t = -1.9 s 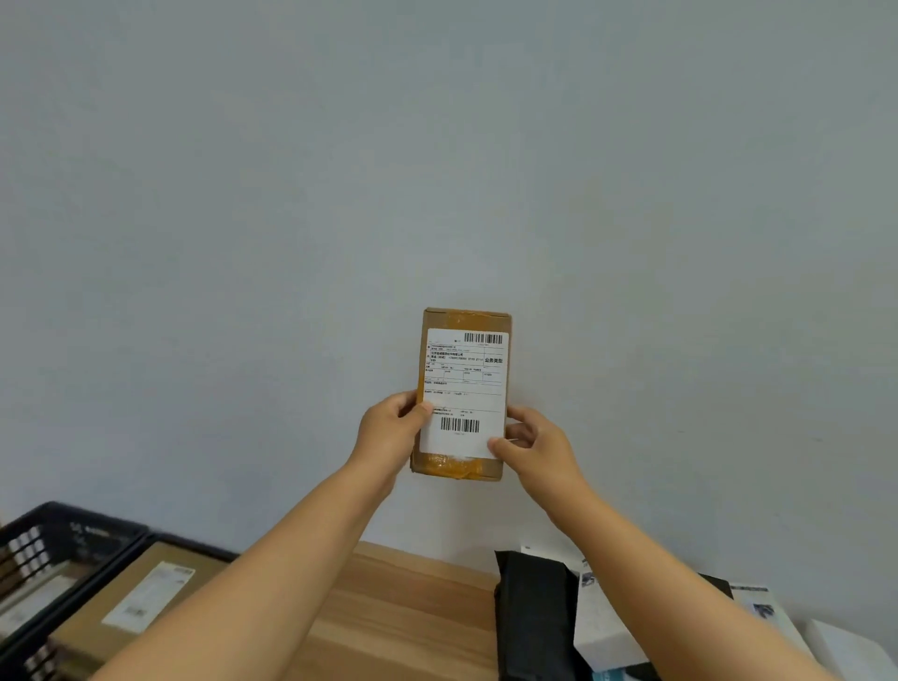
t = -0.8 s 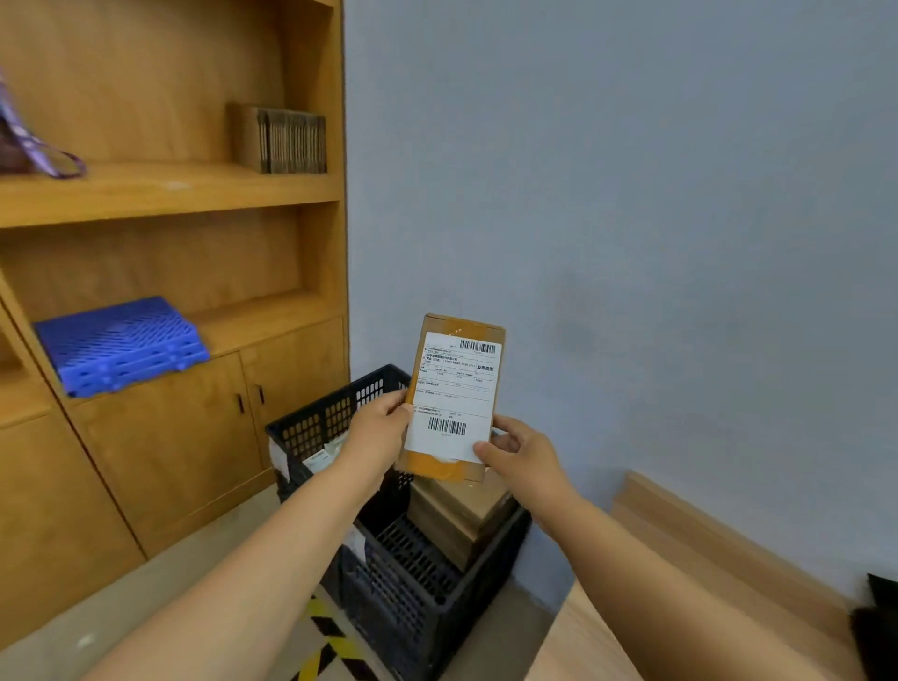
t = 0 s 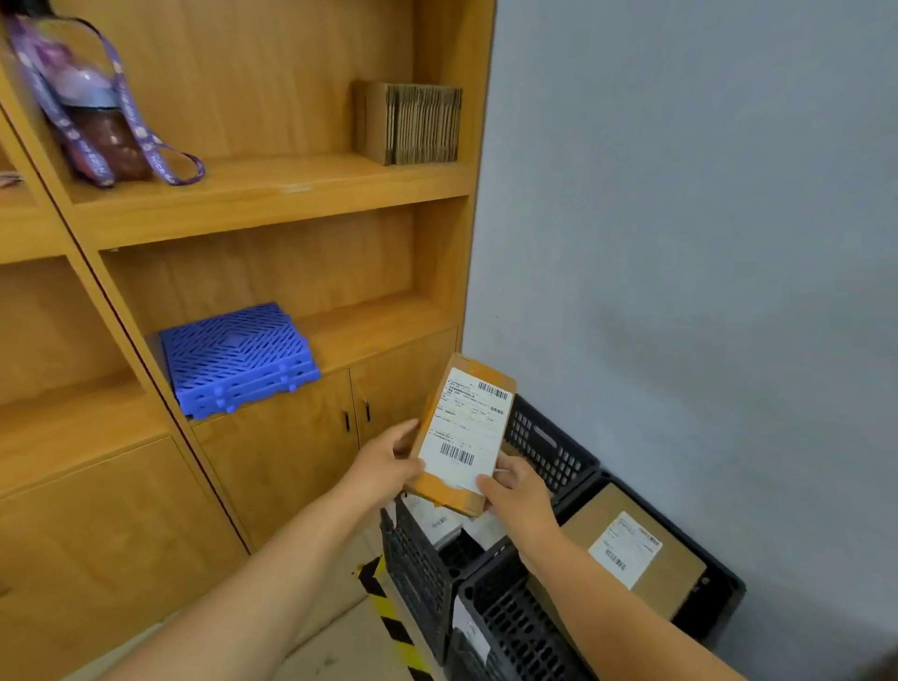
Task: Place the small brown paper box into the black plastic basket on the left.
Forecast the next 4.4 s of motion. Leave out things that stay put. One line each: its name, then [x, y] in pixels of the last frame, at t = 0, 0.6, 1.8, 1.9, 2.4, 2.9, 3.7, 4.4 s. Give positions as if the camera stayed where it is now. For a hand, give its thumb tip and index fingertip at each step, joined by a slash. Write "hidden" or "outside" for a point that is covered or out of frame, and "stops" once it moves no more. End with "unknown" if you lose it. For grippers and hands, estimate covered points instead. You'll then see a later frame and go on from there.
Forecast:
small brown paper box with orange tape: [462, 434] [488, 386] [508, 483] [516, 485] [528, 498] [524, 505] stops
left hand: [424, 465]/[416, 417] [453, 389]/[456, 373] [489, 466]/[495, 459] [496, 470]/[502, 463] [504, 485]/[507, 481] [471, 487]/[497, 468] [482, 457]/[501, 449] [584, 380]/[600, 375]
right hand: [480, 481]/[485, 463] [477, 404]/[502, 385] [489, 484]/[507, 474] [495, 492]/[511, 477] [506, 514]/[516, 487] [503, 508]/[511, 484] [516, 478]/[525, 447] [619, 432]/[630, 437]

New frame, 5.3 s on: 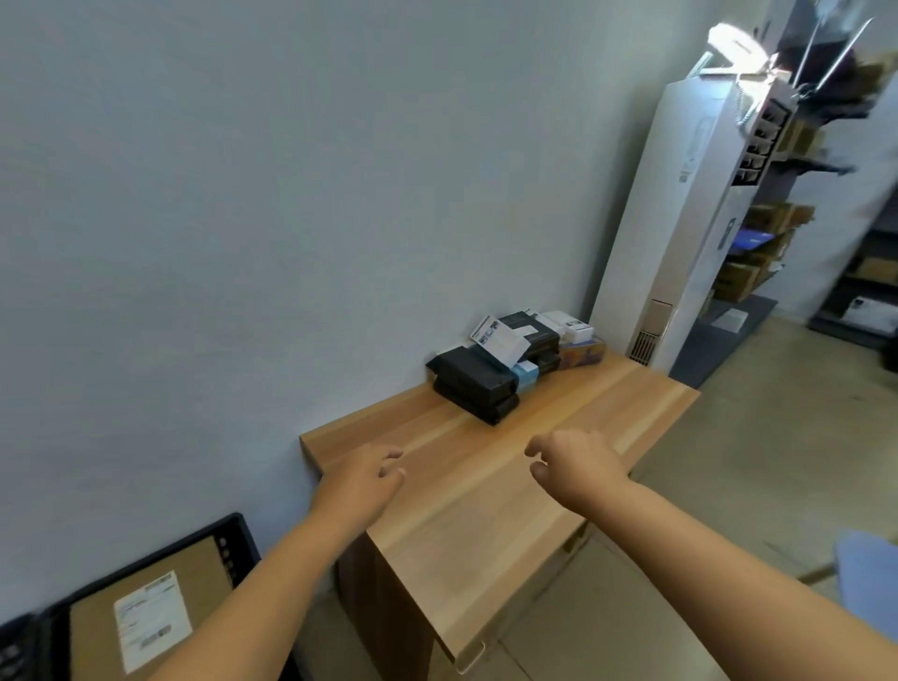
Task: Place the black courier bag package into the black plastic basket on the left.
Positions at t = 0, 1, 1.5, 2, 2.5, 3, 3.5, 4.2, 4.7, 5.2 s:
black courier bag package: [473, 375] [473, 375] [473, 375] [470, 373] [458, 384] [454, 376] [434, 307] [427, 286] [432, 267] [432, 260]
left hand: [404, 461]/[406, 440] [468, 390]/[473, 395] [454, 391]/[441, 385] [476, 391]/[460, 387] [474, 388]/[460, 385] [468, 370]/[453, 362] [446, 291]/[428, 288] [440, 270]/[424, 270] [431, 235]/[423, 249] [434, 248]/[434, 250]
right hand: [530, 454]/[522, 442] [550, 395]/[547, 392] [508, 380]/[505, 365] [486, 381]/[481, 357] [493, 390]/[483, 356] [495, 376]/[476, 341] [500, 325]/[475, 279] [492, 263]/[488, 266] [499, 239]/[486, 250] [503, 232]/[484, 246]

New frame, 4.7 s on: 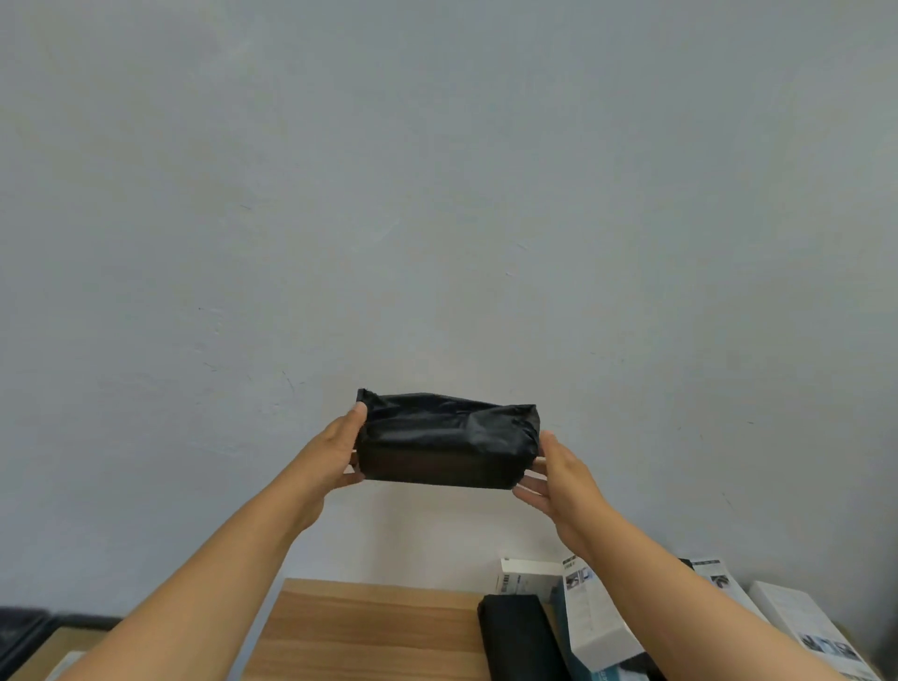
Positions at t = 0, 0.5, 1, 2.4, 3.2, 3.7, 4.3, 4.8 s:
black courier bag package: [446, 441] [450, 430] [455, 447] [332, 528] outside outside outside outside
left hand: [360, 401]/[373, 416] [372, 422]/[362, 426] [376, 440]/[383, 406] [316, 593]/[293, 551] outside outside outside outside
right hand: [542, 433]/[522, 444] [558, 423]/[526, 434] [517, 441]/[521, 435] [369, 555]/[372, 535] outside outside outside outside

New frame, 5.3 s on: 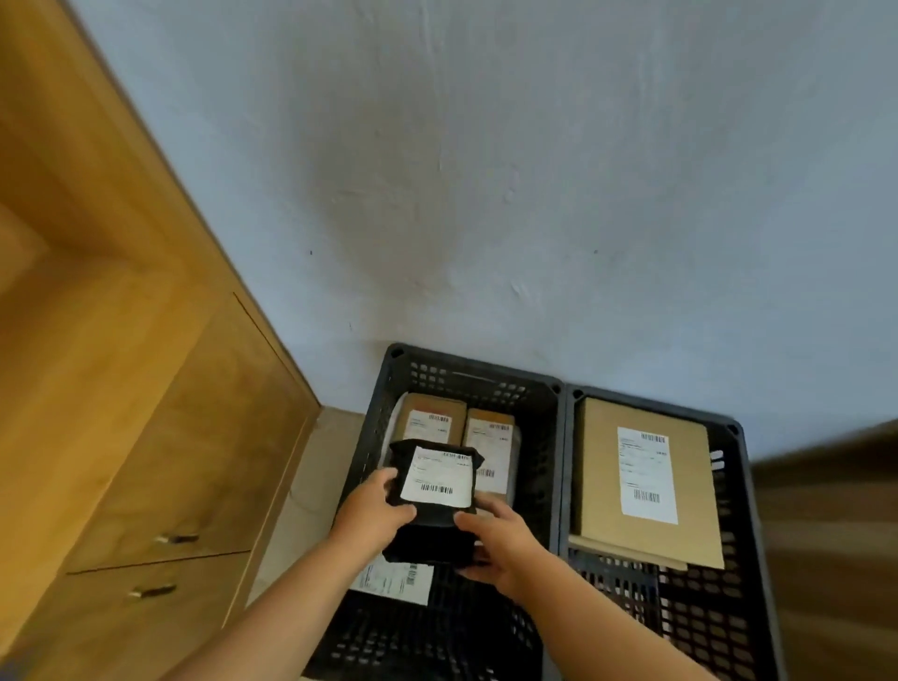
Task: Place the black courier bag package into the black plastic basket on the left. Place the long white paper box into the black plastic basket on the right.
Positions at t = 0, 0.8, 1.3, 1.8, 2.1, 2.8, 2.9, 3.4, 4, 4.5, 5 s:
black courier bag package: [434, 496] [420, 438] stops
left hand: [414, 510]/[397, 468] [402, 475]/[421, 431] [397, 469]/[430, 432] [414, 464]/[428, 425] [451, 427]/[459, 394] outside outside outside outside outside outside
right hand: [451, 522]/[462, 498] [427, 483]/[439, 448] [434, 490]/[433, 455] [487, 462]/[474, 442] [535, 449]/[518, 428] outside outside unknown

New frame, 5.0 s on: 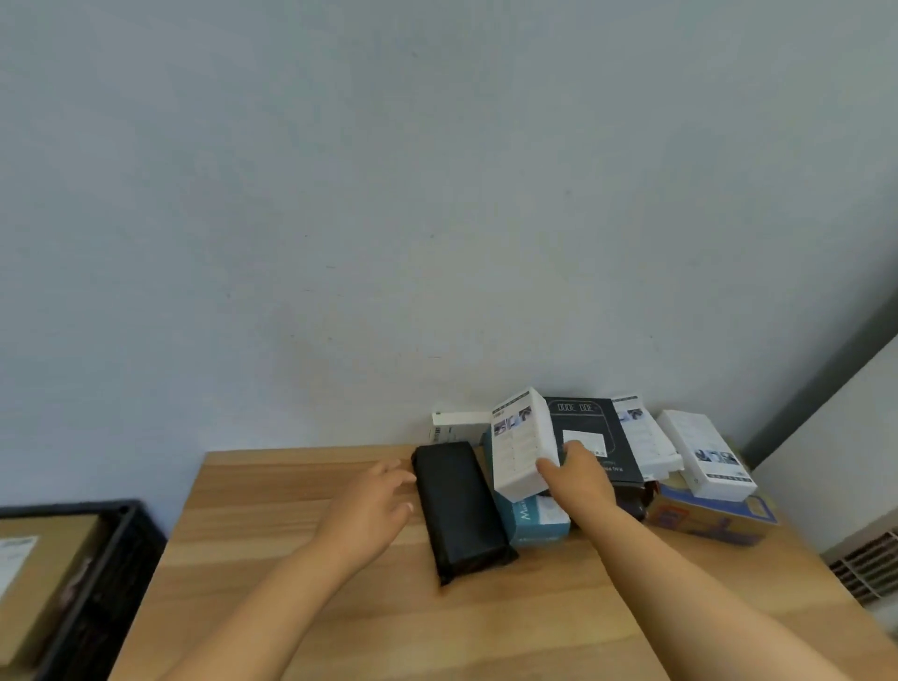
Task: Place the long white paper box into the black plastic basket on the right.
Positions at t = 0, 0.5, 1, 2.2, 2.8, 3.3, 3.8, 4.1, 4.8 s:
long white paper box with hang tab: [523, 444] [514, 444] [425, 377] [371, 256] [362, 265] [372, 267] [289, 343] [172, 402] outside
left hand: [411, 498]/[419, 466] [403, 485]/[404, 454] [382, 407]/[373, 382] [257, 252]/[295, 235] [297, 288]/[263, 258] [303, 296]/[281, 237] [204, 399]/[191, 363] outside unknown
right hand: [540, 460]/[556, 452] [527, 450]/[546, 449] [451, 404]/[452, 403] [421, 256]/[389, 259] [397, 281]/[385, 275] [388, 329]/[405, 262] [314, 413]/[326, 347] [165, 506]/[187, 422] outside

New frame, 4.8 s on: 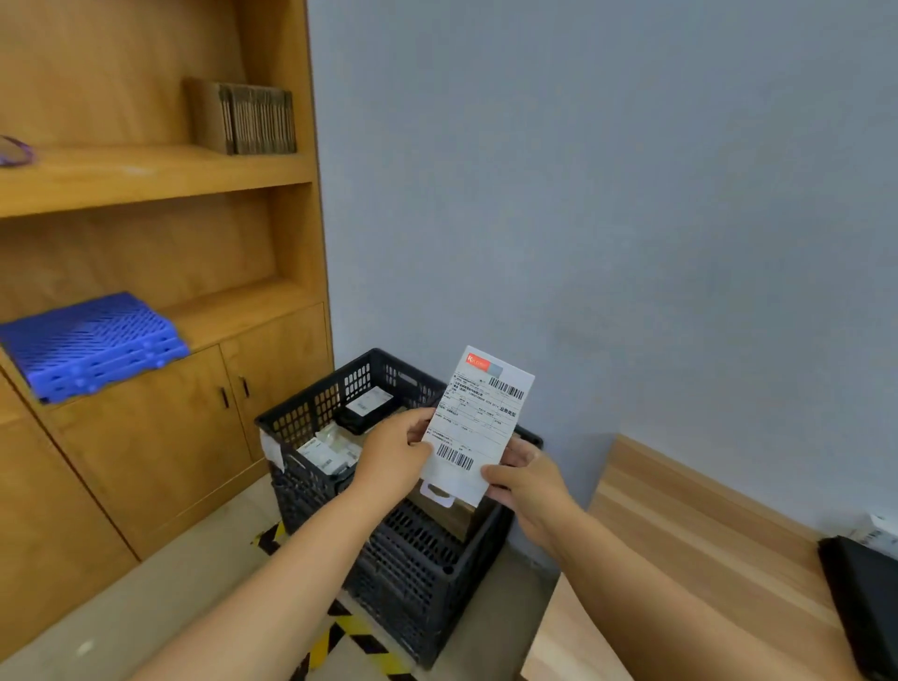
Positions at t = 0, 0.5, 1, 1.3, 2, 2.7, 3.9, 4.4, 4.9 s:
long white paper box with hang tab: [474, 425] [415, 421] [403, 420] [406, 445] [397, 503] [395, 519] [392, 514] [393, 506] [389, 464]
left hand: [423, 446]/[448, 410] [383, 444]/[405, 417] [377, 433]/[392, 421] [383, 452]/[394, 445] [385, 509]/[397, 496] [371, 529]/[396, 520] [398, 518]/[392, 511] [383, 510]/[397, 497] [425, 439]/[439, 437]
right hand: [477, 474]/[486, 438] [423, 464]/[427, 437] [408, 444]/[414, 436] [406, 465]/[416, 457] [393, 517]/[403, 519] [395, 533]/[402, 529] [391, 529]/[405, 519] [404, 519]/[408, 510] [452, 461]/[450, 457]

